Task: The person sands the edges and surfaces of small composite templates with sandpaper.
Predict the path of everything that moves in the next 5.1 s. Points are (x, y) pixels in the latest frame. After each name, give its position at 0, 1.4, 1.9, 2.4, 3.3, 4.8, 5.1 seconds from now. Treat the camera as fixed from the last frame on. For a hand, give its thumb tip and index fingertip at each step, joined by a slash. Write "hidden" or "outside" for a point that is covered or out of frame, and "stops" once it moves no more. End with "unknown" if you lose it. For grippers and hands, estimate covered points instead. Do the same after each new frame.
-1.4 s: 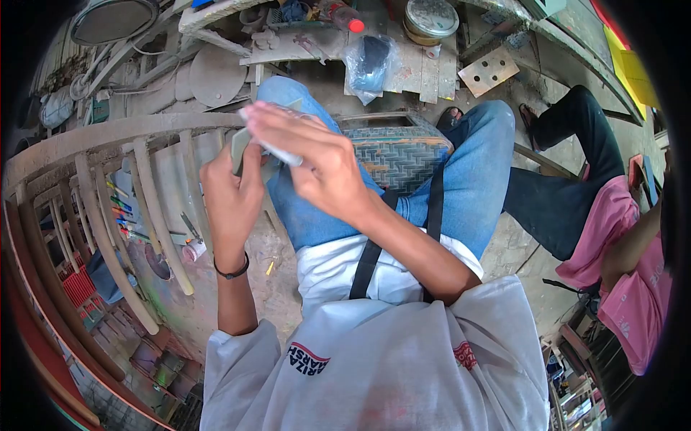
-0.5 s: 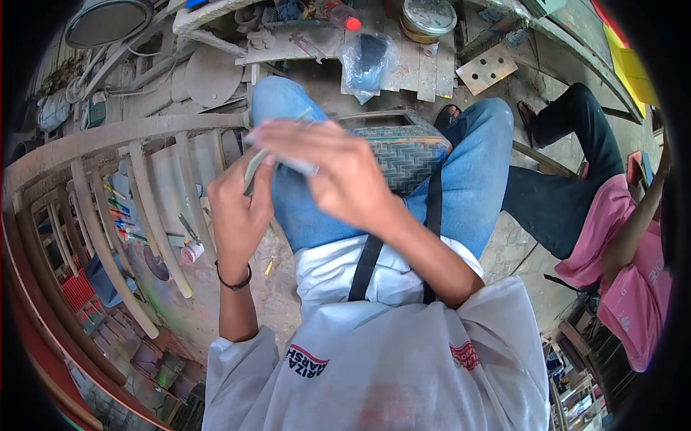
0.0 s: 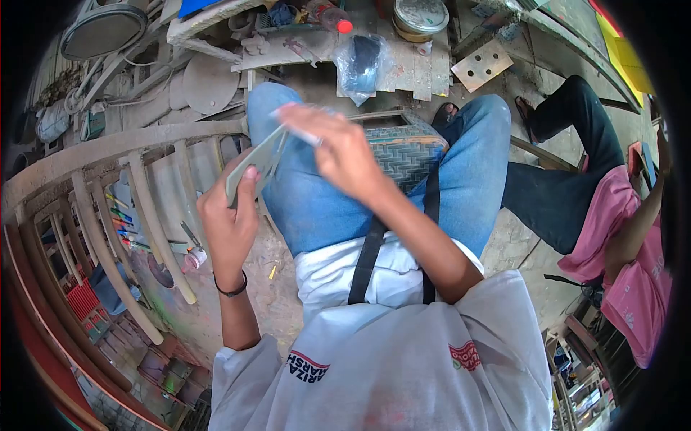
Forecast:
green template with shape cutouts: (262, 159) (262, 191) (253, 161) (230, 158) (247, 172) (275, 159) (270, 148)
folded sandpaper: (300, 133) (285, 196) (295, 135) (255, 175) (313, 125) (314, 125) (269, 187)
left hand: (250, 169)/(249, 156) (272, 187)/(249, 152) (234, 165)/(237, 147) (228, 164)/(233, 148) (214, 192)/(207, 178) (261, 157)/(269, 137) (261, 159)/(266, 140)
right hand: (326, 139)/(284, 119) (324, 188)/(270, 182) (318, 149)/(279, 117) (287, 170)/(236, 149) (297, 133)/(285, 123) (333, 134)/(290, 98) (294, 169)/(240, 145)

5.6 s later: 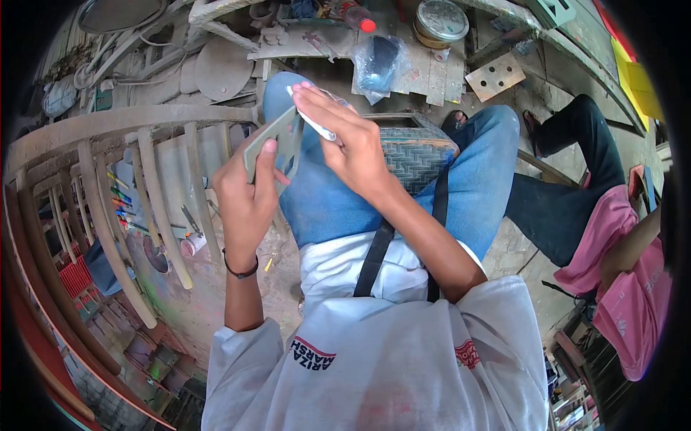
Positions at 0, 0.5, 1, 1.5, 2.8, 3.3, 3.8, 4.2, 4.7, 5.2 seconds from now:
green template with shape cutouts: (281, 149) (267, 152) (278, 143) (272, 151) (283, 145) (291, 143) (289, 145) (286, 157) (287, 170) (300, 168)
folded sandpaper: (315, 121) (278, 163) (335, 99) (287, 155) (299, 139) (326, 128) (318, 152) (349, 115) (329, 153) (331, 146)
left hand: (270, 143)/(275, 128) (257, 140)/(264, 134) (264, 138)/(274, 135) (266, 135)/(273, 137) (271, 126)/(279, 131) (286, 136)/(291, 135) (289, 146)/(295, 135) (286, 167)/(284, 147) (295, 168)/(291, 150) (303, 169)/(293, 130)
right hand: (320, 125)/(290, 94) (294, 156)/(253, 131) (348, 111)/(317, 81) (300, 155)/(259, 136) (315, 141)/(276, 114) (333, 133)/(295, 115) (331, 146)/(290, 135) (361, 127)/(333, 105) (350, 154)/(312, 144) (353, 151)/(319, 144)

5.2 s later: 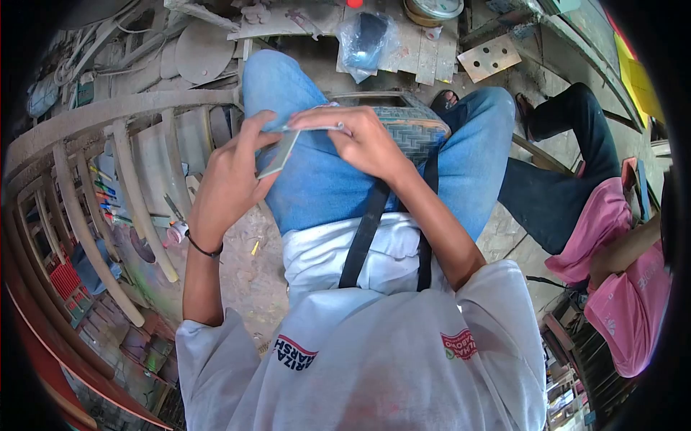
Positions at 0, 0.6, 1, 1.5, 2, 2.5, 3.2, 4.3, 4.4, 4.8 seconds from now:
green template with shape cutouts: (278, 154) (262, 159) (266, 147) (259, 145) (249, 141) (253, 112) (252, 125) (276, 154) (281, 139) (282, 149)
folded sandpaper: (311, 128) (304, 150) (310, 134) (305, 141) (291, 148) (289, 129) (283, 113) (282, 127) (303, 99) (298, 112)
left hand: (281, 155)/(269, 113) (274, 161)/(266, 110) (271, 148)/(266, 101) (273, 144)/(268, 88) (271, 137)/(272, 88) (264, 114)/(260, 100) (262, 101)/(255, 91) (266, 104)/(277, 100) (262, 104)/(277, 104) (262, 104)/(275, 96)
right hand: (335, 133)/(298, 126) (327, 152)/(277, 143) (331, 142)/(287, 126) (317, 145)/(276, 130) (312, 148)/(269, 130) (311, 133)/(272, 98) (304, 121)/(265, 95) (308, 127)/(265, 98) (319, 117)/(284, 85) (324, 121)/(285, 90)

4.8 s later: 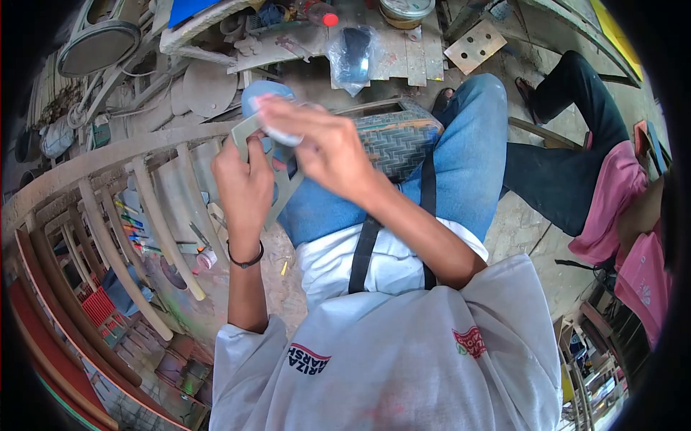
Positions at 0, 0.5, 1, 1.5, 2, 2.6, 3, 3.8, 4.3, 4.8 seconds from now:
green template with shape cutouts: (275, 167) (246, 167) (279, 175) (276, 169) (279, 175) (273, 171) (269, 175) (258, 155) (243, 178) (250, 163)
folded sandpaper: (280, 133) (330, 108) (312, 144) (307, 196) (316, 157) (307, 190) (315, 136) (314, 94) (260, 122) (295, 113)
left hand: (251, 131)/(262, 122) (251, 173)/(247, 152) (278, 188)/(273, 171) (277, 193)/(271, 162) (279, 195)/(275, 156) (280, 192)/(273, 158) (275, 202)/(280, 175) (216, 183)/(202, 170) (226, 178)/(228, 174) (232, 170)/(231, 160)
right hand: (306, 137)/(263, 116) (338, 116)/(306, 91) (334, 145)/(292, 145) (335, 189)/(282, 197) (335, 156)/(289, 158) (330, 187)/(279, 191) (343, 151)/(293, 142) (294, 122)/(285, 108) (253, 164)/(248, 147) (293, 134)/(263, 110)

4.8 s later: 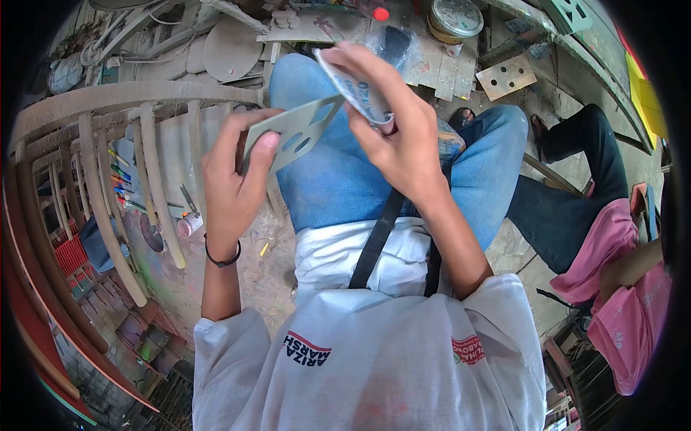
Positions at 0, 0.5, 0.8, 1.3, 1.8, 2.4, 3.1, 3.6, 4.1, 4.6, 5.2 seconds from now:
green template with shape cutouts: (292, 131) (296, 128) (295, 131) (281, 135) (271, 145) (285, 138) (286, 143) (259, 145) (295, 150) (301, 154) (283, 144)
folded sandpaper: (357, 93) (348, 108) (338, 109) (307, 137) (329, 105) (328, 110) (307, 139) (315, 130) (332, 176) (350, 124) (368, 107)
left hand: (271, 133)/(270, 122) (280, 132)/(290, 103) (283, 131)/(294, 106) (266, 133)/(273, 126) (248, 133)/(266, 116) (270, 129)/(287, 121) (282, 127)/(287, 124) (268, 146)/(272, 121) (297, 172)/(291, 130) (302, 171)/(296, 115) (281, 157)/(294, 129)
right hand: (347, 113)/(327, 79) (353, 121)/(328, 79) (335, 119)/(314, 87) (326, 131)/(290, 102) (338, 113)/(309, 82) (329, 120)/(299, 91) (323, 139)/(286, 101) (332, 137)/(282, 113) (358, 180)/(302, 166) (368, 132)/(320, 113) (365, 116)/(347, 95)

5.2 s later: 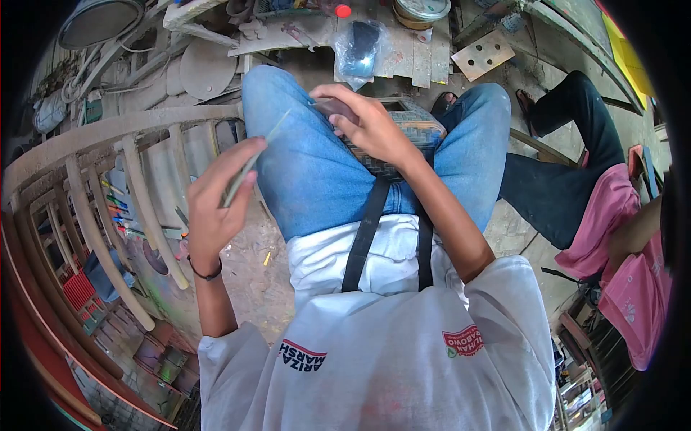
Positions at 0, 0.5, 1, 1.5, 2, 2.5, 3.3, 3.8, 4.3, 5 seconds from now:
green template with shape cutouts: (252, 162) (265, 164) (266, 155) (288, 129) (297, 103) (289, 91) (275, 91) (273, 91) (268, 93) (273, 102)
folded sandpaper: (336, 109) (337, 121) (354, 138) (374, 127) (359, 136) (370, 124) (310, 190) (310, 162) (304, 152) (330, 106)
left hand: (252, 174)/(259, 145) (202, 168)/(215, 155) (186, 152)/(220, 138) (219, 138)/(249, 116) (219, 127)/(252, 94) (212, 116)/(248, 82) (219, 113)/(245, 92) (223, 111)/(244, 89) (215, 110)/(236, 87) (219, 118)/(247, 96)
right hand: (334, 118)/(312, 101) (303, 136)/(297, 126) (327, 159)/(317, 147) (345, 149)/(341, 119) (328, 153)/(324, 125) (352, 141)/(352, 98) (328, 204)/(293, 185) (340, 168)/(295, 155) (338, 160)/(289, 143) (329, 123)/(303, 109)

